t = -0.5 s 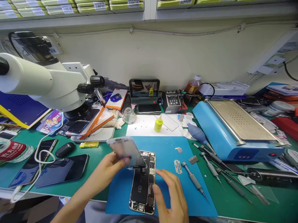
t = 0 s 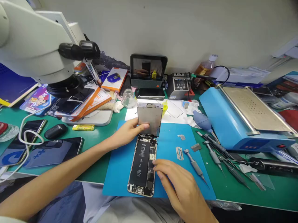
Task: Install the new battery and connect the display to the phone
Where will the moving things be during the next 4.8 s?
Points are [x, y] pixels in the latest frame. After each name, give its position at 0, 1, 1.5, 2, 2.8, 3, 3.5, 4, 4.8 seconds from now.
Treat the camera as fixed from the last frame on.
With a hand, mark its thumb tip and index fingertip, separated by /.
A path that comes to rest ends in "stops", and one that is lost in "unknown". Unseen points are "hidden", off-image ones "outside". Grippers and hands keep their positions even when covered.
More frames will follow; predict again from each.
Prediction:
white phone display assembly with metal back: [136, 128] [154, 111] [151, 111] [147, 116] [152, 115] [152, 116] [153, 119] [155, 120] [155, 121]
right hand: [162, 170]/[154, 169] [159, 155]/[152, 152] [166, 155]/[154, 146] [158, 155]/[151, 150] [158, 153]/[151, 149] [158, 153]/[151, 147] [158, 153]/[153, 149] [157, 156]/[152, 151] [159, 156]/[151, 150]

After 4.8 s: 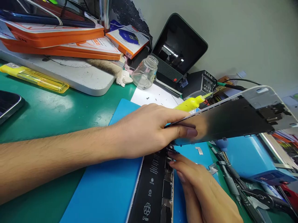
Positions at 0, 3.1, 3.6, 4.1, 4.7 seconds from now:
white phone display assembly with metal back: [231, 118] [230, 118] [224, 114] [212, 110] [209, 107]
left hand: [195, 131]/[186, 140] [195, 131]/[178, 140] [197, 130]/[185, 140] [199, 124]/[180, 133] [191, 123]/[172, 130]
right hand: [184, 179]/[171, 165] [185, 172]/[173, 163] [185, 176]/[173, 165] stops

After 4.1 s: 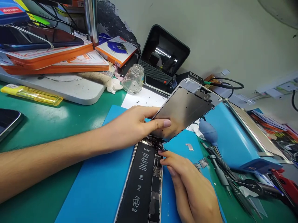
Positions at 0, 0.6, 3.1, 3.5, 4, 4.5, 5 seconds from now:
white phone display assembly with metal back: [185, 108] [183, 106] [170, 120] [170, 119] [188, 109] [189, 109] [191, 107]
left hand: [176, 122]/[163, 131] [171, 121]/[156, 129] [172, 122]/[157, 132] [171, 122]/[156, 132] [173, 124]/[160, 134] [170, 124]/[164, 133] [172, 124]/[166, 133]

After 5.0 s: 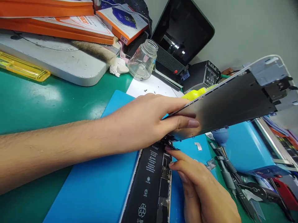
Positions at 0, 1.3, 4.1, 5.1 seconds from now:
white phone display assembly with metal back: [230, 100] [231, 103] [209, 114] [231, 110]
left hand: [194, 121]/[186, 131] [192, 121]/[185, 131] [200, 122]/[187, 129] [199, 123]/[193, 130]

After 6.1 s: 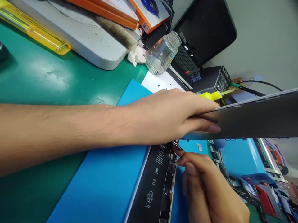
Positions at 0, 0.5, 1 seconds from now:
left hand: [216, 126]/[213, 131] [216, 127]/[211, 131] [209, 127]/[203, 135]

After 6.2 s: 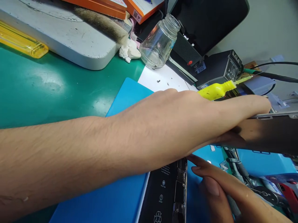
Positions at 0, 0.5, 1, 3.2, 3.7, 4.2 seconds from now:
white phone display assembly with metal back: [272, 133] [273, 122] [291, 94] [280, 95] [267, 108] [283, 109]
left hand: [223, 136]/[249, 125] [257, 124]/[277, 105] [200, 130]/[210, 141] [183, 139]/[191, 151] [172, 133]/[191, 151] [169, 136]/[191, 153]

